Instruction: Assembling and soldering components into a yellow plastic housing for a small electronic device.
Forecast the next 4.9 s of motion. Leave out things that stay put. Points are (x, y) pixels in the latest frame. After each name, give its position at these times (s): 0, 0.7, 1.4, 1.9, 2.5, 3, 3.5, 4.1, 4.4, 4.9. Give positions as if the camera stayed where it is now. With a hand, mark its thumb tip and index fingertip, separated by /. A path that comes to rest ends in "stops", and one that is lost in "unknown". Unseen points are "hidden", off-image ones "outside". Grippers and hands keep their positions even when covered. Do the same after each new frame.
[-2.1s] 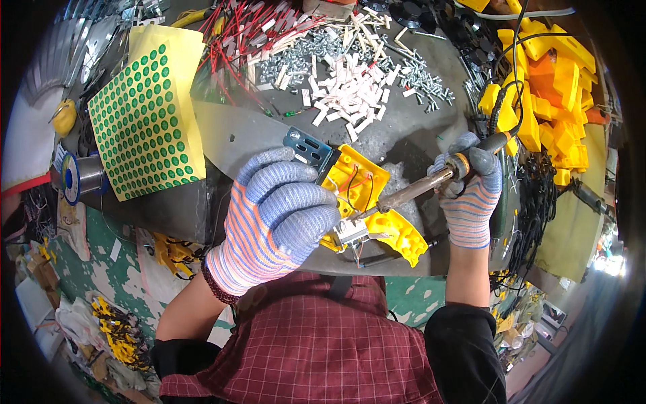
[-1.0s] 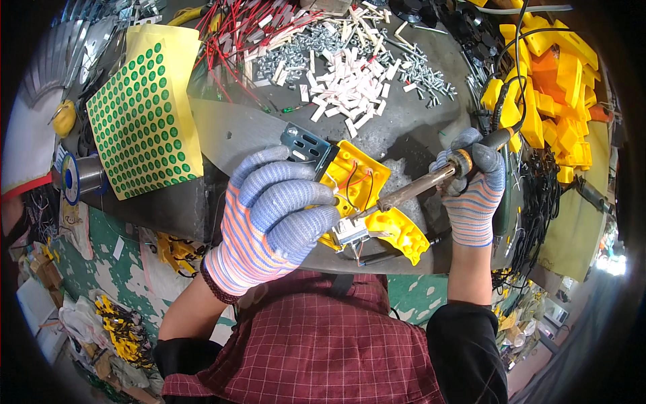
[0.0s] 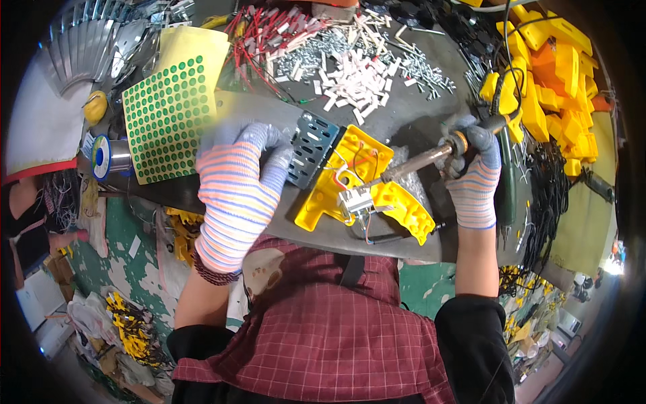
soldering iron: (448, 147) (446, 149) (450, 150) (449, 148) (449, 149) (480, 145) (526, 162) (517, 152) (509, 150) (483, 162)
yellow plastic housing with metal blade: (353, 170) (353, 170) (353, 170) (353, 170) (353, 170) (353, 170) (403, 208) (377, 183) (369, 172) (371, 173)
short piece of solder wire: hidden (335, 187) (335, 188) (340, 190) (345, 192) hidden hidden (299, 235) stops
left hand: (278, 151)/(270, 137) (307, 190)/(307, 176) (310, 197)/(308, 179) (317, 190)/(313, 179) (319, 194)/(316, 179) (341, 215)/(348, 188) (396, 197)/(389, 182) (364, 143)/(371, 139) (363, 131)/(366, 129) (361, 130)/(362, 126)
right hand: (474, 129)/(460, 128) (472, 131)/(460, 129) (474, 134)/(465, 126) (475, 132)/(464, 128) (471, 131)/(461, 130) (503, 128)/(489, 127) (551, 159)/(542, 150) (548, 151)/(532, 147) (538, 153)/(522, 144) (516, 152)/(500, 145)

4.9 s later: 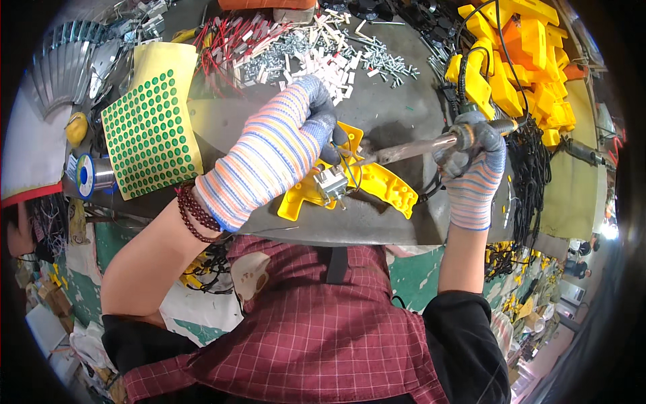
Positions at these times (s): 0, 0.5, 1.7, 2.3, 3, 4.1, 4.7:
soldering iron: (452, 139) (403, 135) (443, 144) (429, 40) (373, 8) stops
left hand: (327, 123)/(328, 120) (327, 132)/(330, 125) (332, 158)/(327, 138) (324, 159)/(317, 137) (323, 153)/(329, 146) (326, 136)/(323, 116) (323, 136)/(321, 122)
right hand: (484, 125)/(467, 121) (353, 170)/(376, 116) (428, 167)/(430, 153) (403, 43)/(399, 7) (421, 222)/(418, 196) (346, 138)/(350, 120) (348, 131)/(352, 117)

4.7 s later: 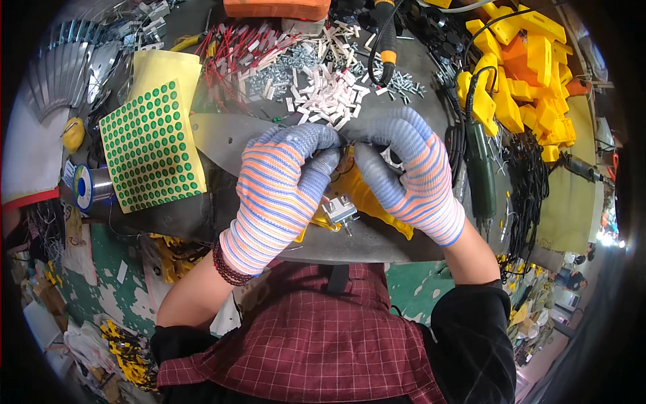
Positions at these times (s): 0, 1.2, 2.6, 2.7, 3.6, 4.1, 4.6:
soldering iron: (386, 22) (449, 155) (433, 154) stops
black power cord: hidden (421, 183) (405, 177) (405, 177) stops
left hand: (331, 158)/(330, 144) (328, 163)/(337, 156) (323, 190)/(326, 176) (324, 190)/(326, 178) (323, 193)/(332, 178) (323, 191)/(330, 176) (328, 187)/(330, 182)
right hand: (358, 156)/(363, 142) (495, 124)/(476, 125) (471, 126)/(458, 130) (471, 126)/(459, 130) (469, 121)/(457, 124) stops

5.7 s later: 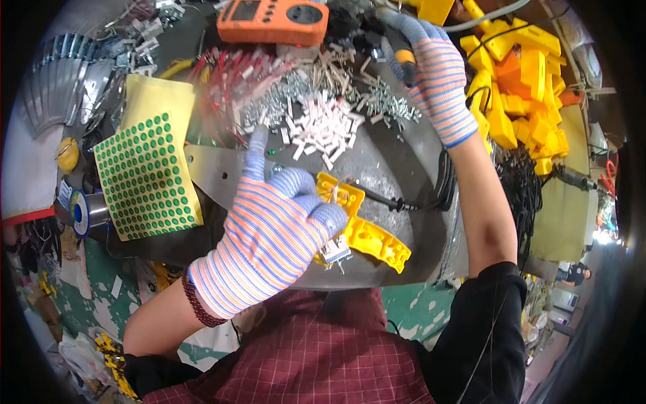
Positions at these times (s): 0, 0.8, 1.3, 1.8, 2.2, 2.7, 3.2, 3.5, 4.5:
soldering iron: (397, 42) (388, 53) (381, 62) stops
yellow plastic housing with metal blade: (347, 212) (339, 210) (340, 207) (340, 209) (327, 208) stops
small white insulating sleeve: (334, 195) (334, 195) (334, 195) (334, 195) (335, 206) (337, 220) (342, 221) (341, 228) (336, 240)
left hand: (321, 224)/(323, 222) (314, 238)/(325, 229) (315, 236)/(326, 226) (314, 236)/(324, 225) (333, 270)/(307, 246) (338, 263)/(328, 246) (337, 261)/(326, 245) (336, 262)/(325, 247) (337, 260)/(333, 250)
right hand: (395, 47)/(389, 16) (350, 273)/(360, 242) (347, 269)/(356, 240) (365, 258)/(367, 241) (331, 206)/(339, 188) (338, 227)/(353, 221) (333, 217)/(348, 205) (340, 222)/(354, 214) (342, 232)/(360, 228)

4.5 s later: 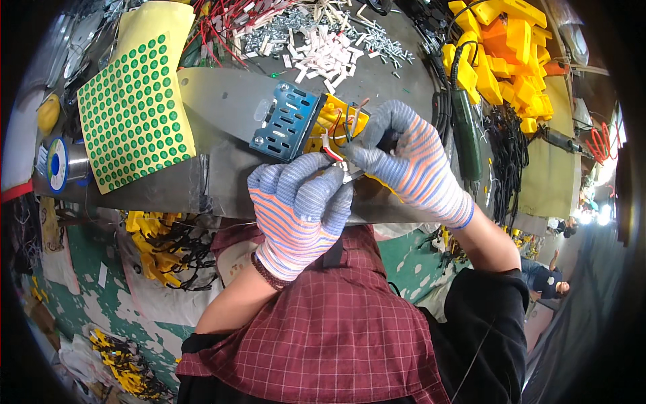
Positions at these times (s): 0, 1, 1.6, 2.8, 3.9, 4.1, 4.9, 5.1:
small metal and white switch: (350, 170) (343, 167) (340, 160) (336, 159) hidden hidden hidden hidden
small white insulating sleeve: (343, 164) (352, 141) stops
left hand: (344, 187)/(342, 170) (301, 152)/(314, 127) (305, 145)/(318, 132) (306, 149)/(319, 141) (259, 118)/(275, 110) (253, 109)/(264, 104) (283, 132)/(282, 119) (265, 139)/(281, 133)
right hand: (353, 149)/(369, 146) (341, 195)/(367, 156) (336, 181)/(350, 156) (331, 185)/(345, 159) (285, 174)/(306, 144) (288, 174)/(306, 137) (291, 170)/(312, 139) (287, 178)/(303, 155)

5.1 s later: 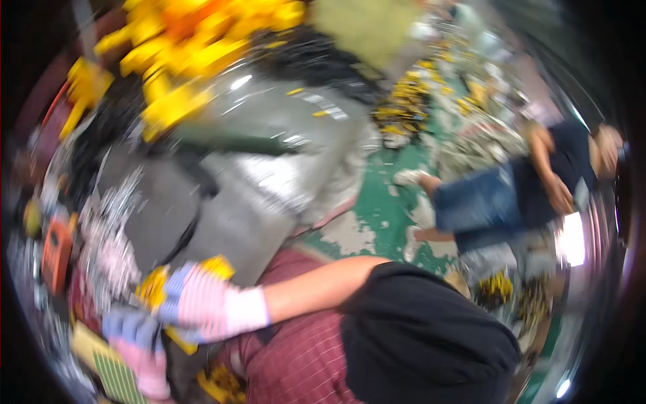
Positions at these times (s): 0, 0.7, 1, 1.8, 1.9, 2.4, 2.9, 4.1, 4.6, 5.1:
left hand: (156, 327)/(153, 321) (172, 315)/(168, 309) (173, 316)/(165, 309) (177, 323)/(174, 313) (173, 323)/(170, 315) (167, 321)/(164, 316) (169, 325)/(163, 314) (179, 338)/(175, 322) (186, 305)/(179, 288) (211, 300)/(194, 273)
right hand: (184, 329)/(174, 313) (198, 312)/(179, 294) (197, 313)/(180, 299) (198, 313)/(181, 300) (198, 316)/(181, 303) (195, 315)/(179, 302) (199, 317)/(183, 304) (191, 313)/(175, 299) (202, 267)/(179, 256) (197, 289)/(177, 252)

